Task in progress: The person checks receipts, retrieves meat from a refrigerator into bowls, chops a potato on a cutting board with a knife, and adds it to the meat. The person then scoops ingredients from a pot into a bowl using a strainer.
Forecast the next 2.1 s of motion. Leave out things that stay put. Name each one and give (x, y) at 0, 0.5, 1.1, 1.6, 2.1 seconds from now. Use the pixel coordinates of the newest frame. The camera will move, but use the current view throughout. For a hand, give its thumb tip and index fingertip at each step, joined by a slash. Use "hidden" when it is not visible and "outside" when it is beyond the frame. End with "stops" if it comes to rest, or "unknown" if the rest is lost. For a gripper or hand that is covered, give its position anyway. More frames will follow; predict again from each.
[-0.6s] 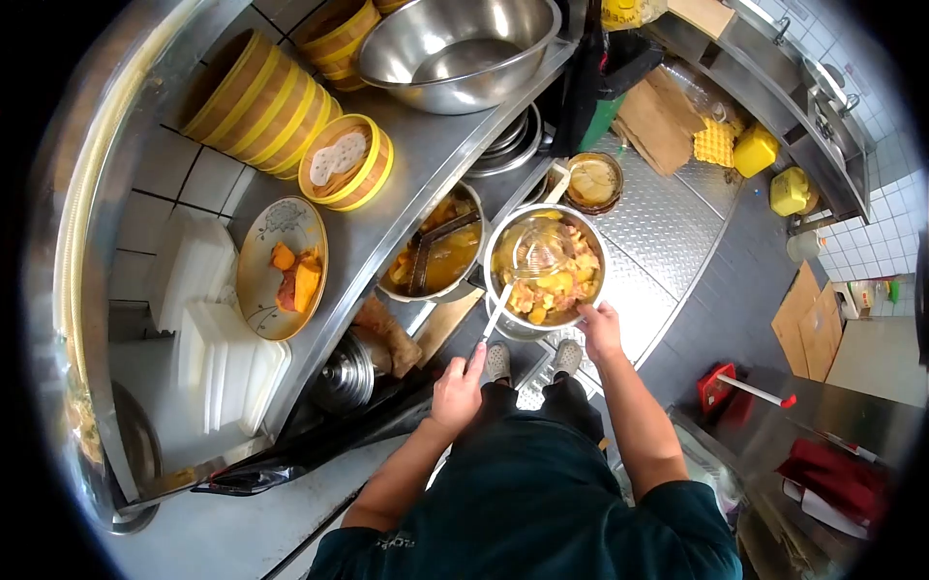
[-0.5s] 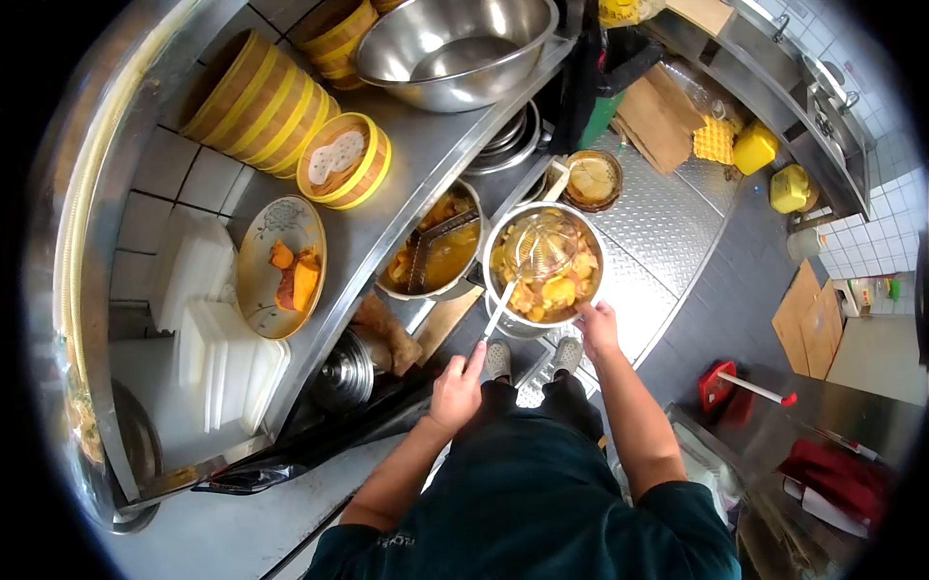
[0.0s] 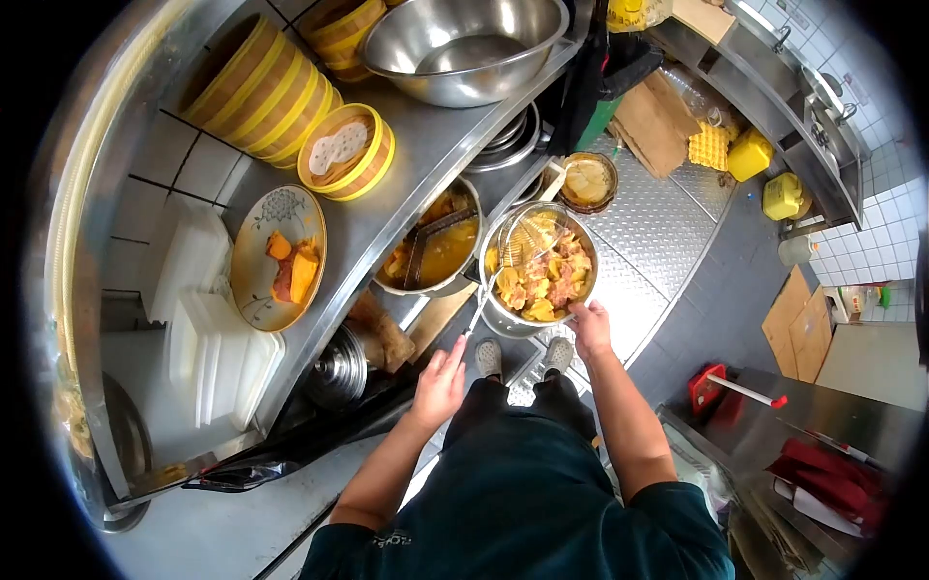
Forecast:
steel bowl of meat and vegetables: (539, 264) (555, 270) (596, 250) (607, 248) (557, 238)
long-handled wire strainer: (498, 271) (421, 278) (423, 271) stops
left hand: (463, 367)/(464, 337) (415, 344)/(412, 315) (403, 307)/(404, 306) (412, 291)/(413, 279) (388, 318)/(393, 308)
right hand: (571, 304)/(573, 299) (584, 311)/(585, 305) (618, 296)/(620, 291) (628, 293)/(632, 288) (588, 279)/(588, 271)

